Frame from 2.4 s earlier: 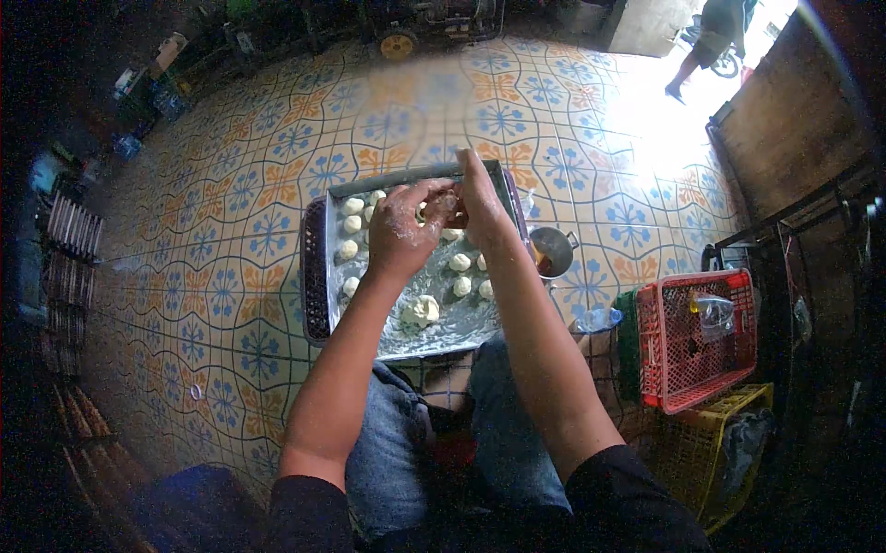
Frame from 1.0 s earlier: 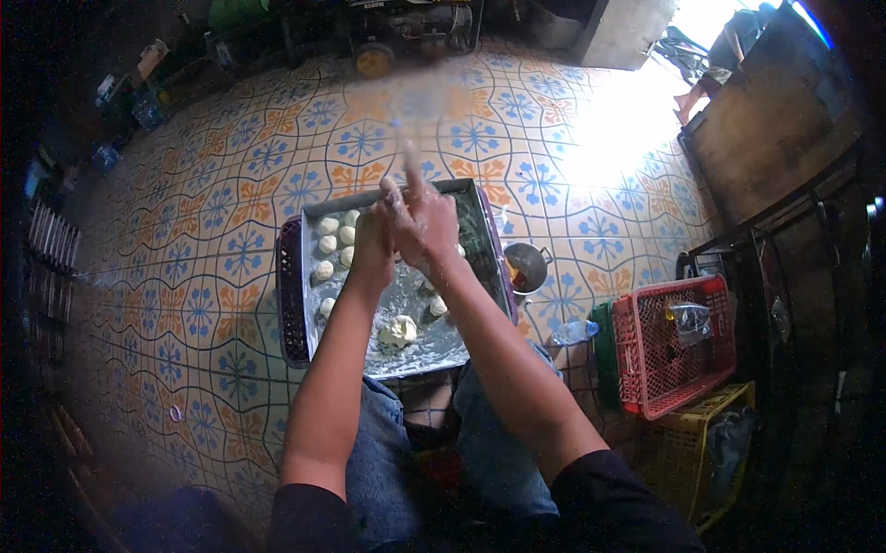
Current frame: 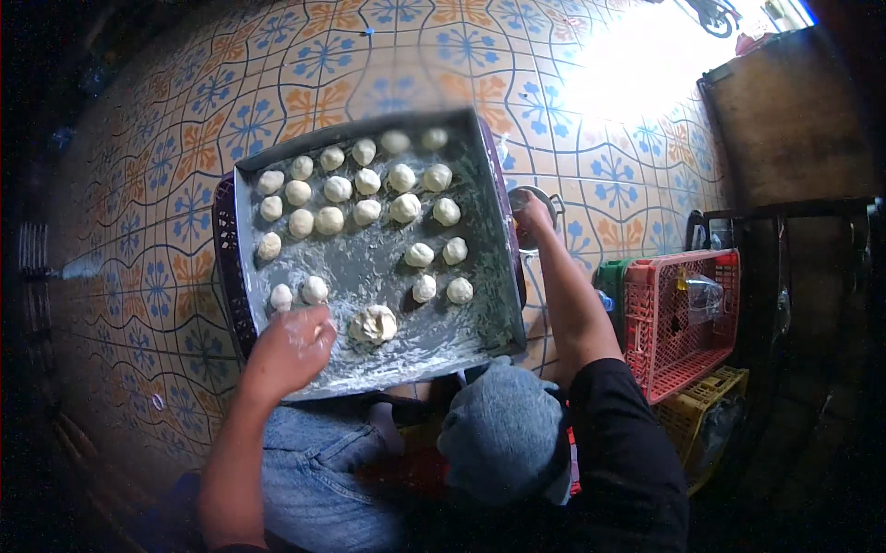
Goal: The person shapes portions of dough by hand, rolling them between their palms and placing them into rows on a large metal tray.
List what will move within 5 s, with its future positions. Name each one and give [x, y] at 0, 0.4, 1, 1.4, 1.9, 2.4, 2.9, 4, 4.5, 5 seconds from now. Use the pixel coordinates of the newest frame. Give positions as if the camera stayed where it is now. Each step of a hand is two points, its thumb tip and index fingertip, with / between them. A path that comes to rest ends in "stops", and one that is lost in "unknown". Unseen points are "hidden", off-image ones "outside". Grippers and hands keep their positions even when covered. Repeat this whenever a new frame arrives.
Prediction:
large dough lump: [375, 325] [375, 325] [375, 325] [375, 325] [375, 325] [375, 325] [375, 325] [375, 325] [375, 325] [398, 306]
pastry brush with red band: [515, 220] [530, 226] [548, 233] [592, 211] [385, 314] [495, 259] [443, 272] [348, 291] [534, 182] [553, 223]
tiny dough scrap: hidden [335, 342] [322, 324] [320, 307] [297, 292] [332, 298] [328, 292] [290, 271] hidden hidden
left hand: [330, 330]/[320, 330] [353, 343]/[335, 339] [346, 323]/[327, 315] [331, 312]/[317, 301] [305, 298]/[305, 283] [332, 309]/[336, 294] [327, 301]/[331, 286] [287, 280]/[290, 264] [324, 297]/[323, 294] [394, 339]/[397, 283]
right hand: [516, 210]/[518, 194] [534, 215]/[540, 207] [576, 236]/[575, 242] [628, 240]/[613, 236] [411, 297]/[402, 277] [517, 272]/[521, 251] [462, 255]/[458, 232] [351, 278]/[337, 262] [587, 206]/[587, 205] [565, 210]/[560, 212]

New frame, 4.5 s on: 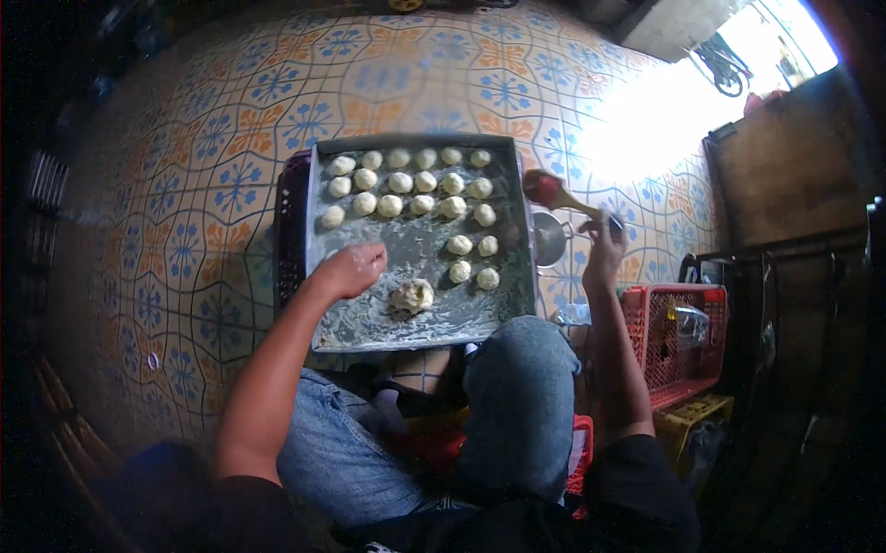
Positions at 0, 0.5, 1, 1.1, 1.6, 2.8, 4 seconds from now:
large dough lump: [413, 296] [434, 288] [425, 268] [423, 280] [422, 293] [422, 293] [407, 284]
pastry brush with red band: [556, 196] [564, 245] [556, 254] stops
left hand: [380, 263]/[377, 262] [426, 315]/[436, 267] [422, 303]/[428, 260] [415, 322]/[433, 281] [377, 345]/[382, 323] [348, 335]/[349, 331] [347, 335]/[348, 330]
right hand: [594, 218]/[594, 218] [576, 234]/[571, 237] [535, 223]/[536, 205] [515, 246]/[513, 226] [487, 255]/[487, 236] [463, 279]/[461, 249] [409, 318]/[403, 296]

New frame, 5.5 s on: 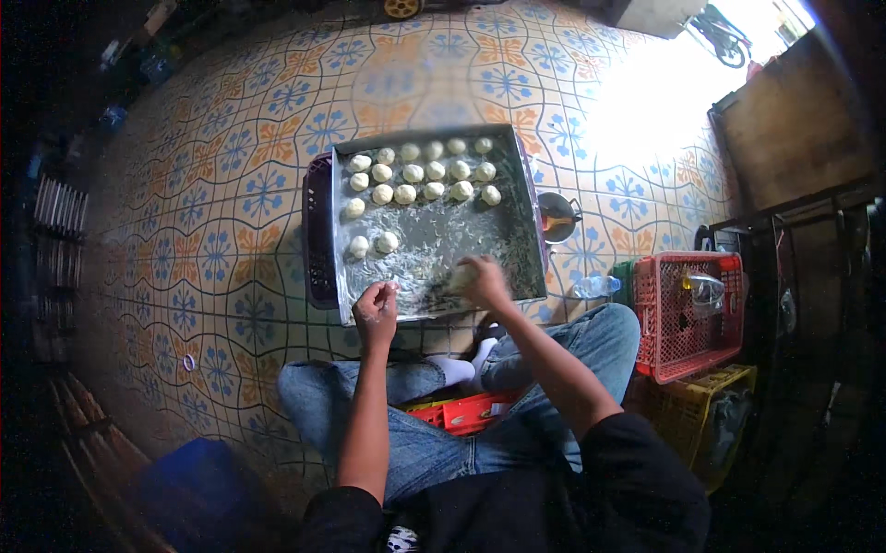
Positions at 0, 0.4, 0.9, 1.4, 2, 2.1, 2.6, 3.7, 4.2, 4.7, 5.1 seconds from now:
large dough lump: [462, 279] [430, 289] [422, 277] [398, 268] [467, 248] [500, 188] [444, 244] [441, 257] [471, 268] [446, 250] [439, 253]
left hand: [395, 284]/[397, 286] [402, 266]/[432, 259] [436, 285]/[427, 255] [394, 257]/[397, 252] [404, 249]/[383, 225] [372, 271]/[362, 262] [397, 300]/[388, 284] [390, 303]/[388, 298] stops
right hand: [462, 287]/[458, 262] [450, 302]/[440, 265] [435, 270]/[425, 253] [421, 273]/[420, 235] [485, 208]/[469, 226] [511, 191]/[504, 182] [432, 261]/[427, 228] [448, 261]/[447, 231] [483, 279]/[467, 275] [462, 288]/[447, 276] [435, 276]/[430, 247]

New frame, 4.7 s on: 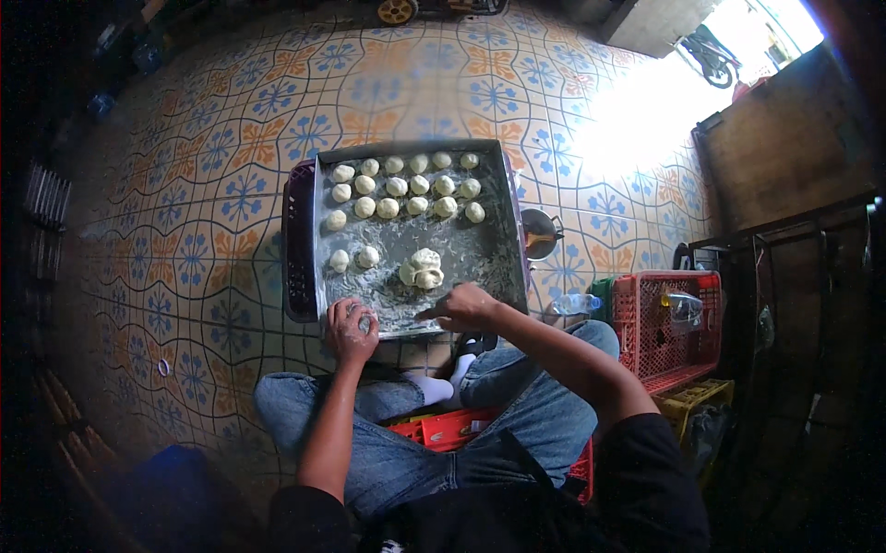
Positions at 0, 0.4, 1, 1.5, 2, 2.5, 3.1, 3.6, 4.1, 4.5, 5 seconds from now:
large dough lump: [422, 270] [415, 272] [486, 198] [430, 263] [430, 263] [430, 263] [416, 291] [435, 281] [509, 240] [407, 247] [376, 248]
left hand: [368, 318]/[366, 315] [368, 318]/[365, 315] [366, 322]/[362, 318] [370, 320]/[366, 318] [379, 313]/[375, 312] [367, 299]/[363, 298] [382, 266]/[370, 244] [345, 251]/[345, 240] [455, 298]/[460, 239] [356, 224]/[354, 201] [344, 267]/[346, 244]
right hand: [438, 308]/[423, 295] [410, 294]/[406, 265] [472, 225]/[485, 193] [468, 211]/[473, 185] [500, 165]/[503, 147] [468, 205]/[475, 189] [425, 301]/[411, 270] [420, 299]/[405, 268] [446, 211]/[422, 211] [435, 277]/[422, 249] [396, 295]/[382, 280]

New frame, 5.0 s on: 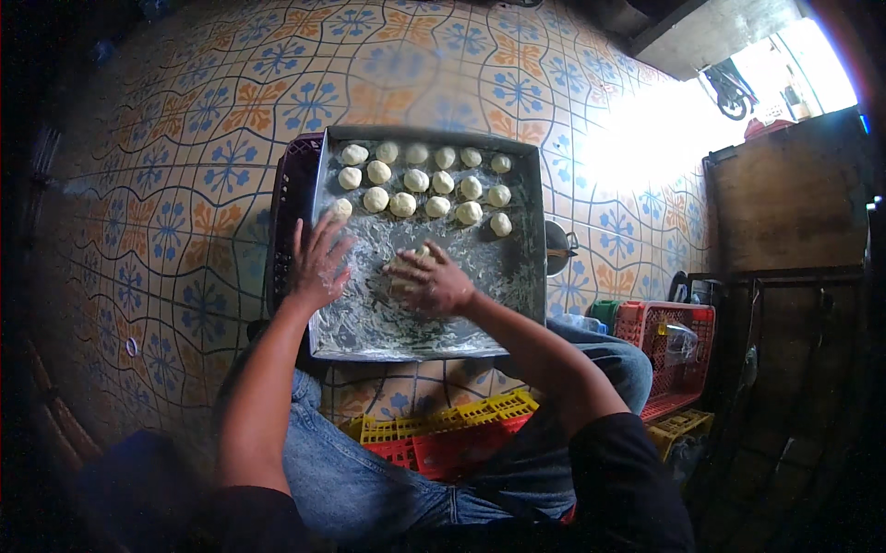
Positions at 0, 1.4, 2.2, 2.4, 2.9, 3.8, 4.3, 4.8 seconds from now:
large dough lump: [414, 272] [440, 258] [444, 304] [501, 287] [432, 288] [496, 229] [410, 274] [525, 268]
right hand: [403, 304]/[388, 284] [450, 287]/[459, 263] [448, 283]/[453, 276] [532, 253]/[515, 252] [452, 290]/[457, 254] [489, 252]/[499, 224] [416, 286]/[417, 253] [533, 282]/[537, 256]

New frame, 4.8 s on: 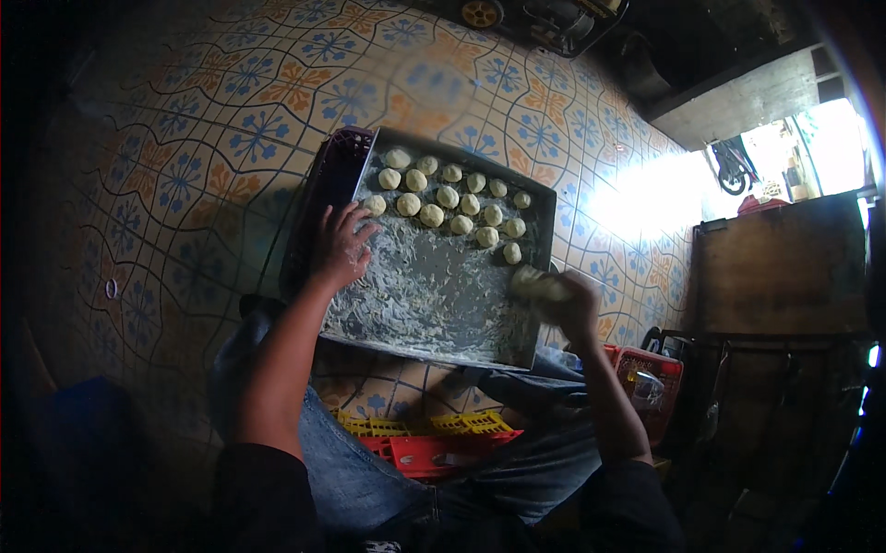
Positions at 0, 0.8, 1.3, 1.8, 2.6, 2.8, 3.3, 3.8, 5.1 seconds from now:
large dough lump: [540, 288] [425, 286] [515, 281] [445, 292] [524, 294] [646, 248] [444, 293] [482, 268] [596, 221]
right hand: [536, 304]/[544, 282] [419, 314]/[418, 274] [531, 262]/[531, 251] [462, 318]/[466, 297] [517, 301]/[526, 282] [622, 252]/[658, 239] [459, 293]/[484, 270] [474, 281]/[492, 260] [558, 230]/[599, 218]

